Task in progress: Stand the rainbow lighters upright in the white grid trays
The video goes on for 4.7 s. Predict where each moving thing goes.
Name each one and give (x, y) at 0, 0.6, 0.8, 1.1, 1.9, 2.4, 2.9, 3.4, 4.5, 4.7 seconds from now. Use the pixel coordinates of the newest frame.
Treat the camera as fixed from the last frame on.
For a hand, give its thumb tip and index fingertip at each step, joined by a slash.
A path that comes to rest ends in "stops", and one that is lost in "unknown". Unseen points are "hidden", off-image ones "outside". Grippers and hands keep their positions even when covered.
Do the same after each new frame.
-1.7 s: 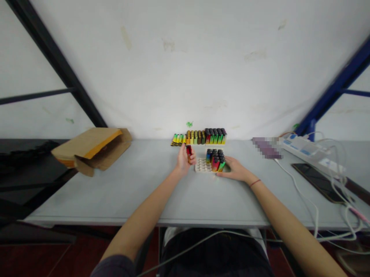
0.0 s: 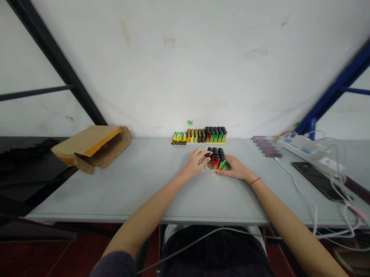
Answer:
purple rainbow lighter: hidden hidden hidden hidden hidden (170, 137) (166, 138) (164, 139) (154, 140) (153, 140)
left hand: (212, 158)/(212, 156) (209, 159)/(210, 156) (208, 157)/(211, 154) (180, 143)/(182, 137) (184, 142)/(182, 136) (184, 143)/(181, 136) (183, 144)/(182, 136) (183, 142)/(183, 137) (168, 143)/(170, 138) (170, 144)/(172, 139)

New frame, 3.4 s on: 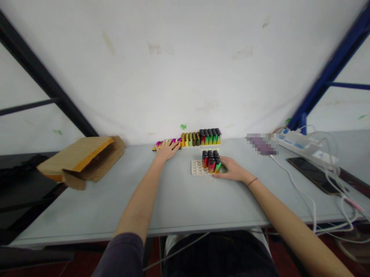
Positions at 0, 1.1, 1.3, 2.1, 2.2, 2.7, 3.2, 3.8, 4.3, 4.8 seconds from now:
blue rainbow lighter: hidden (163, 145) (163, 144) (163, 151) (162, 151) (162, 151) (142, 146) (188, 150) (184, 151) (181, 151)
purple rainbow lighter: (158, 145) (148, 148) (147, 148) (159, 159) (161, 158) (165, 159) stops
left hand: (179, 146)/(179, 142) (164, 149)/(165, 144) (166, 149)/(167, 145) (177, 165)/(179, 157) (180, 163)/(181, 155) (161, 152)/(163, 148) (148, 145)/(147, 144) (192, 138)/(190, 144) (181, 139)/(185, 154) (176, 142)/(181, 155)

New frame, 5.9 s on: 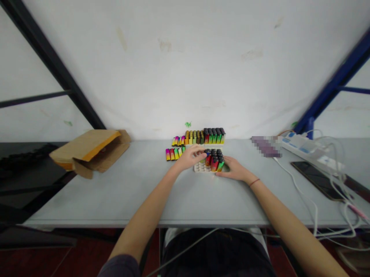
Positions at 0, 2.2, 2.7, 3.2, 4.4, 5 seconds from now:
purple rainbow lighter: (168, 155) hidden (188, 152) (184, 150) (210, 163) (210, 163)

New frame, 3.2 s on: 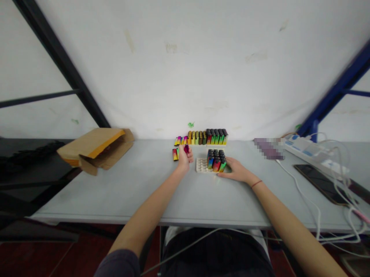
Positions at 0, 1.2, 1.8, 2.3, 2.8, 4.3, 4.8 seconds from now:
purple rainbow lighter: (187, 149) (211, 164) stops
red rainbow lighter: (175, 155) (175, 155) (175, 155) (173, 155) (176, 141) (188, 152) (196, 154)
left hand: (184, 142)/(188, 151) (214, 163)/(213, 160) (213, 167)/(210, 159) (175, 154)/(172, 156) (182, 143)/(179, 144) (185, 145)/(189, 153) (195, 143)/(196, 148)

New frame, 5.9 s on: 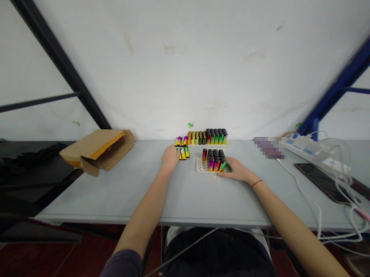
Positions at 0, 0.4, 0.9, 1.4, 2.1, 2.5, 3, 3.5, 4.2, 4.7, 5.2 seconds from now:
green rainbow lighter: (179, 153) (176, 155) (175, 142) (180, 145) (188, 151) (190, 152) (187, 151) (197, 148) (204, 156) stops
left hand: (178, 150)/(175, 148) (178, 152)/(175, 155) (178, 142)/(177, 142) unknown

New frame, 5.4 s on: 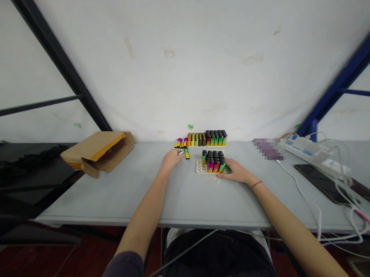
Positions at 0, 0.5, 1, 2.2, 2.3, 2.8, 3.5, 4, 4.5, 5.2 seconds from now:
yellow rainbow lighter: (180, 153) (177, 145) (185, 151) (196, 148) (200, 151) (204, 159) stops
left hand: (182, 156)/(182, 157) (182, 146)/(180, 144) (185, 142)/(186, 151) (200, 146)/(200, 148) (204, 151)/(204, 150) (207, 161)/(206, 158) (196, 147)/(198, 151) (186, 157)/(189, 153) (194, 149)/(188, 148) (189, 141)/(193, 149)

